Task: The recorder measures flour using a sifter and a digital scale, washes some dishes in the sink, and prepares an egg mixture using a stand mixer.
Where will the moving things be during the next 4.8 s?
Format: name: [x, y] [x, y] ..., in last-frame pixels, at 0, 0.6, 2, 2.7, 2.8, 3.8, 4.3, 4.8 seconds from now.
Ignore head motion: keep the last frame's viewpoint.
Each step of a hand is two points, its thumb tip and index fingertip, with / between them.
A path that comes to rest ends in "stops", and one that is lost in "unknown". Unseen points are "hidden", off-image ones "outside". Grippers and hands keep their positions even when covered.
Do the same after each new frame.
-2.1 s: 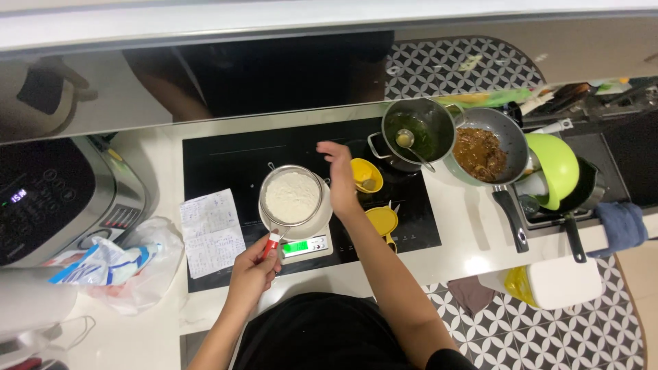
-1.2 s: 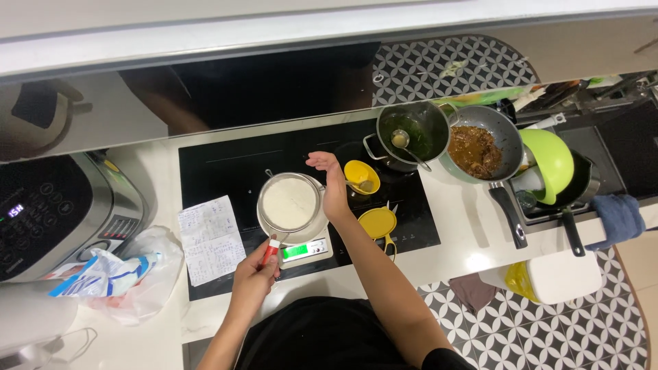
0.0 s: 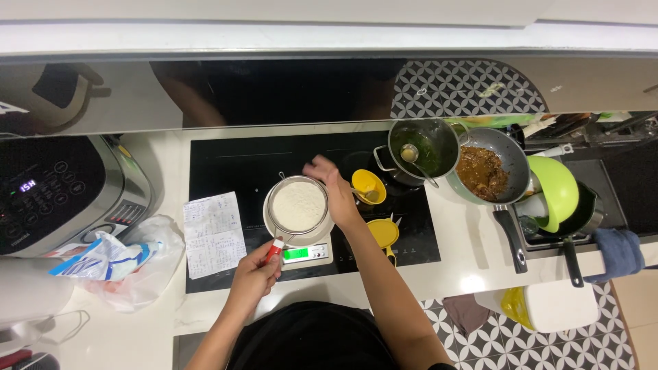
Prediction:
right hand: [335, 172]/[313, 165] [347, 171]/[326, 153] [340, 173]/[320, 160] [344, 173]/[326, 153] [345, 174]/[327, 154] [345, 177]/[327, 157] [345, 177]/[327, 158] [337, 173]/[322, 160]

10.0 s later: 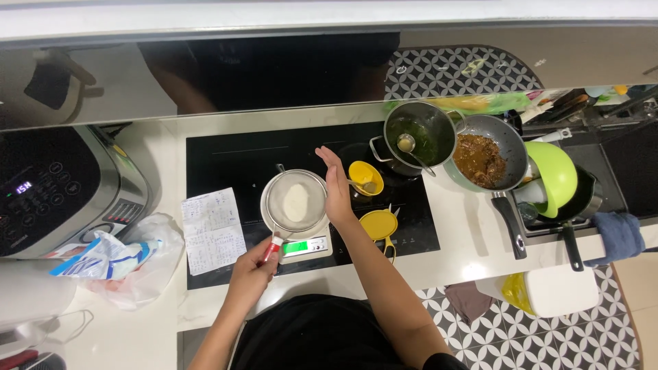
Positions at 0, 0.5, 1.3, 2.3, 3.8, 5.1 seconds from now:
right hand: [334, 166]/[323, 149] [335, 166]/[324, 150] [322, 167]/[313, 155] [330, 167]/[324, 151] [328, 170]/[316, 158] [296, 173]/[312, 139]

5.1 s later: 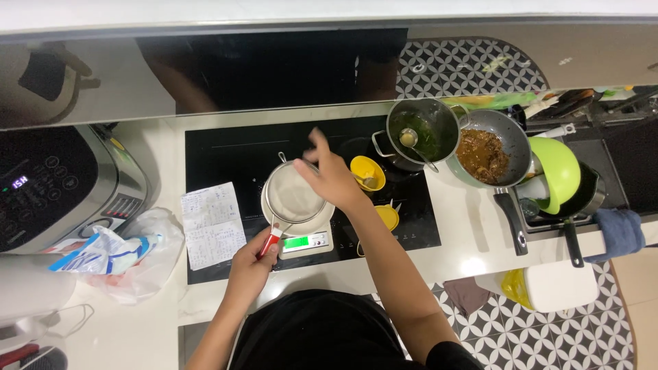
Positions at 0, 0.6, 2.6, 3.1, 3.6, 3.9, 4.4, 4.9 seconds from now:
metal sieve with red handle: [296, 191] [318, 161] hidden hidden hidden [588, 175] stops
white bowl: [297, 202] [297, 202] [306, 198] [249, 146] [248, 142] hidden hidden hidden
dark blue cloth: [619, 231] [619, 231] hidden hidden hidden [651, 353] outside outside
left hand: [277, 246]/[276, 226] [310, 232]/[315, 218] [309, 224]/[299, 222] [246, 171]/[242, 163] [251, 172]/[238, 174] [433, 242]/[422, 227] outside [637, 153]/[634, 121]
right hand: [295, 168]/[312, 133] [383, 232]/[354, 212] unknown

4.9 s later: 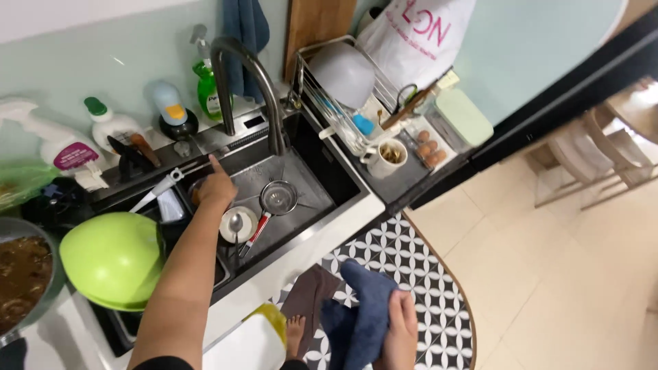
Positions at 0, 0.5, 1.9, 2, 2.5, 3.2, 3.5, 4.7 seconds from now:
dark blue cloth: [357, 313] [316, 166] [297, 197] [290, 191] [291, 183] [293, 172] [287, 171] [301, 186]
left hand: [232, 183]/[206, 151] [277, 160]/[274, 160] [298, 143]/[292, 147] [299, 143]/[293, 145] [306, 154]/[297, 157] [269, 178]/[276, 186] [306, 151]/[295, 155] [288, 147]/[277, 150]
right hand: [398, 293]/[387, 293] [333, 147]/[331, 155] [288, 150]/[279, 153] [282, 162]/[270, 173] [284, 161]/[273, 164] [298, 137]/[288, 144] [294, 152]/[278, 167] [287, 166]/[278, 178]

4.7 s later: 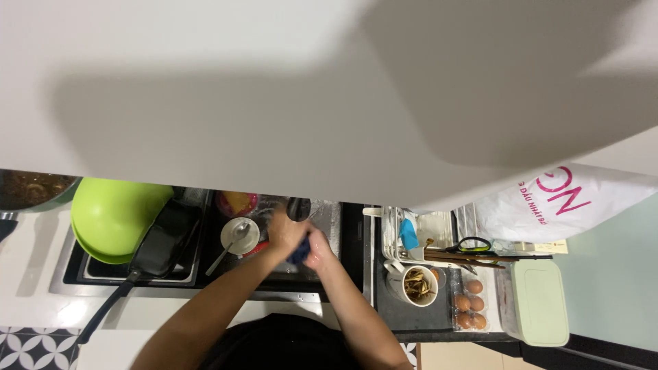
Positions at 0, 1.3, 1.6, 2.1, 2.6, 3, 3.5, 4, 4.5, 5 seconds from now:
dark blue cloth: [299, 250] [301, 233] [306, 240] [305, 229] [305, 239] [310, 233] [304, 229] [313, 226] [307, 233] [314, 237]
left hand: [308, 210]/[299, 204] [256, 180]/[254, 184] [261, 188]/[260, 184] [288, 238]/[288, 227] [312, 257]/[307, 252] [297, 238]/[297, 232] [305, 242]/[302, 243] [298, 234]/[300, 225] [314, 247]/[314, 243] [311, 256]/[307, 249]
right hand: [306, 219]/[291, 225] [306, 242]/[308, 220] [316, 253]/[311, 229] [323, 234]/[313, 214] [302, 219]/[307, 221] [323, 200]/[305, 214] [301, 215]/[304, 220] [313, 205]/[307, 225] [310, 221]/[310, 218] [315, 217]/[317, 214]

